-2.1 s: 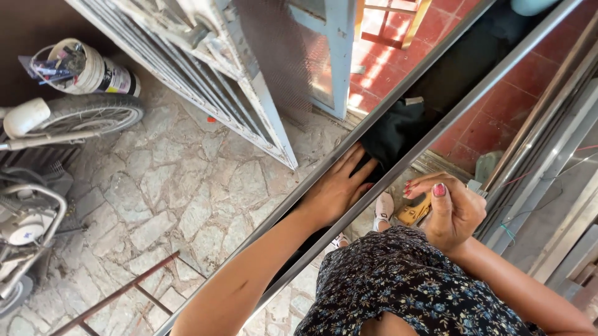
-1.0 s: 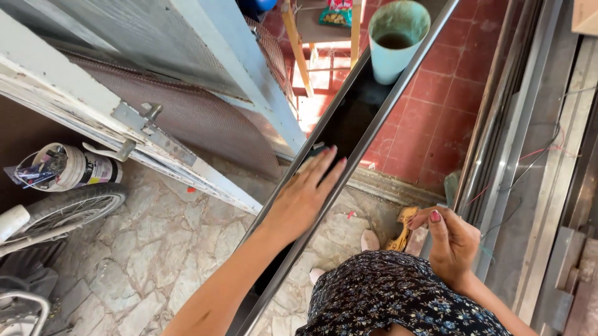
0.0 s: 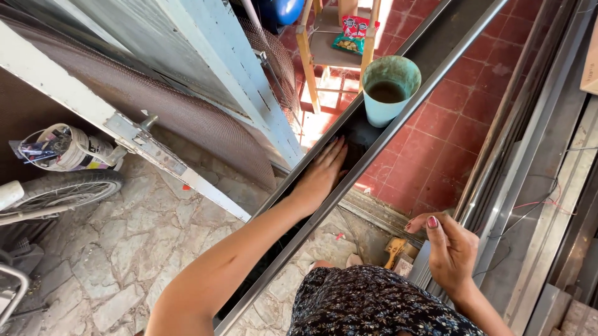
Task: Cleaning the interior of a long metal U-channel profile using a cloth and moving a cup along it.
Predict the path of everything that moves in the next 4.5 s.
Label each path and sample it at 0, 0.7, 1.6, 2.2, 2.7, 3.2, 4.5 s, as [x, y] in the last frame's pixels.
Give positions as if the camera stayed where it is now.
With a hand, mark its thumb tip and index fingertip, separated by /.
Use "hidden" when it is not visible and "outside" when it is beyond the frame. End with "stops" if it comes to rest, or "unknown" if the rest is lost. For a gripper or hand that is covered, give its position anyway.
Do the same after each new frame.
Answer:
dark green cloth: hidden [222, 289] [222, 289] [188, 322] outside [170, 324] [170, 324]
left hand: [336, 174]/[347, 146] [315, 192]/[340, 162] [328, 179]/[339, 155] [270, 261]/[274, 253] [247, 302]/[243, 299] [348, 165]/[355, 146] [358, 169]/[358, 139]
right hand: [430, 220]/[412, 225] [418, 245]/[396, 246] [379, 246]/[360, 250] [352, 265]/[339, 264] [352, 278]/[341, 279] [364, 278]/[349, 283] [367, 112]/[413, 73]

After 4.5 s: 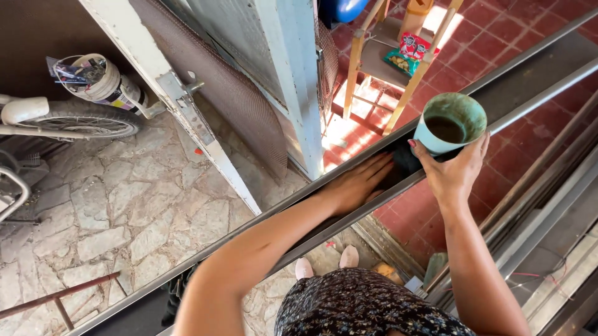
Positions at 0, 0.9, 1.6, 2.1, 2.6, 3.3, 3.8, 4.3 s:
light teal plastic cup: [448, 126] [450, 126] [471, 142] [456, 144] [488, 144] [542, 154] [507, 90] [495, 90]
left hand: [383, 192]/[392, 163] [363, 202]/[377, 178] [369, 203]/[379, 175] [370, 203]/[379, 176] [371, 204]/[376, 173] [346, 196]/[381, 172] [363, 204]/[372, 172] [340, 203]/[365, 175]
right hand: [413, 142]/[474, 118] [419, 142]/[475, 115] [459, 174]/[493, 123] [445, 178]/[475, 124] [462, 175]/[503, 127] [505, 168]/[553, 138] [469, 96]/[537, 75] [458, 104]/[532, 91]

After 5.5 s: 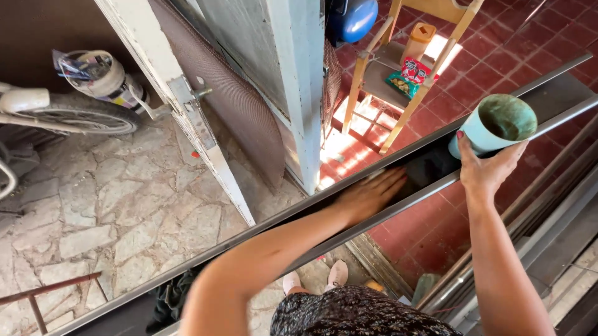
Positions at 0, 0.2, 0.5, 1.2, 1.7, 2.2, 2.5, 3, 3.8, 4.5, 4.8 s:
small dark scouring pad: hidden hidden hidden hidden hidden hidden hidden hidden hidden [291, 251] [333, 223]
left hand: [378, 202]/[402, 179] [302, 239]/[339, 214] [355, 206]/[392, 189] [335, 214]/[372, 194] [371, 191]/[409, 173] [373, 196]/[399, 181] [415, 176]/[437, 160] [405, 175]/[427, 161] [415, 178]/[436, 163] [249, 261]/[293, 243] [298, 239]/[336, 221]
right hand: [462, 134]/[531, 125] [462, 134]/[532, 128] [462, 135]/[533, 128] [461, 134]/[529, 128] [460, 133]/[528, 125] [461, 139]/[518, 128] [459, 141]/[518, 130] [456, 137]/[512, 127] [456, 137]/[524, 129] [460, 131]/[525, 126] [460, 132]/[511, 123]

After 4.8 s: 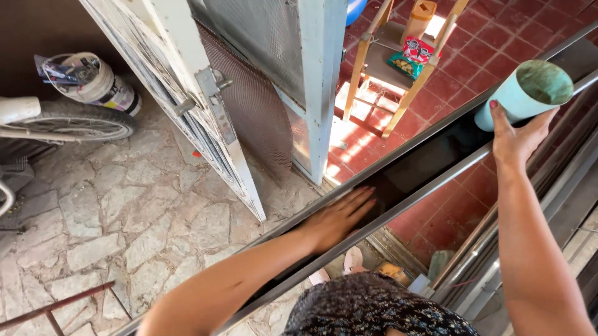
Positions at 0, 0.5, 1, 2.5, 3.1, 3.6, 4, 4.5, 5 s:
small dark scouring pad: [372, 203] hidden hidden hidden hidden [358, 213] [414, 177] hidden hidden
left hand: [337, 223]/[376, 201] [388, 192]/[417, 170] [417, 169]/[450, 147] [390, 173]/[436, 154] [440, 164]/[463, 139] [319, 229]/[360, 202] [387, 190]/[420, 166] [453, 158]/[472, 132] [331, 226]/[367, 198]

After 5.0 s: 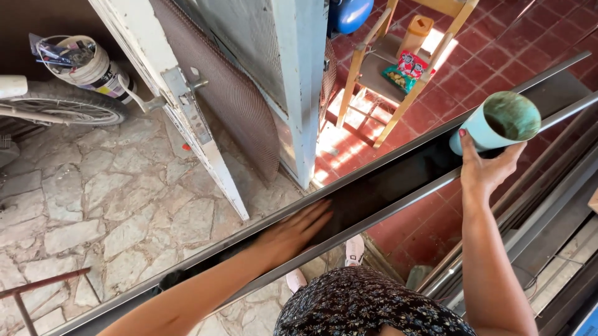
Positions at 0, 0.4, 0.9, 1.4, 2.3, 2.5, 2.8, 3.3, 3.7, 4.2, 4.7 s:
small dark scouring pad: hidden hidden hidden [332, 221] [337, 219] [366, 204] [407, 182] [362, 205] [372, 200] [384, 194] [381, 195]
left hand: [293, 237]/[332, 213] [332, 220]/[369, 197] [418, 188]/[433, 163] [306, 236]/[338, 210] [297, 232]/[341, 213] [350, 208]/[385, 190] [376, 196]/[407, 177] [326, 220]/[365, 197] [365, 201]/[398, 181] [351, 207]/[390, 184] [425, 173]/[448, 151]

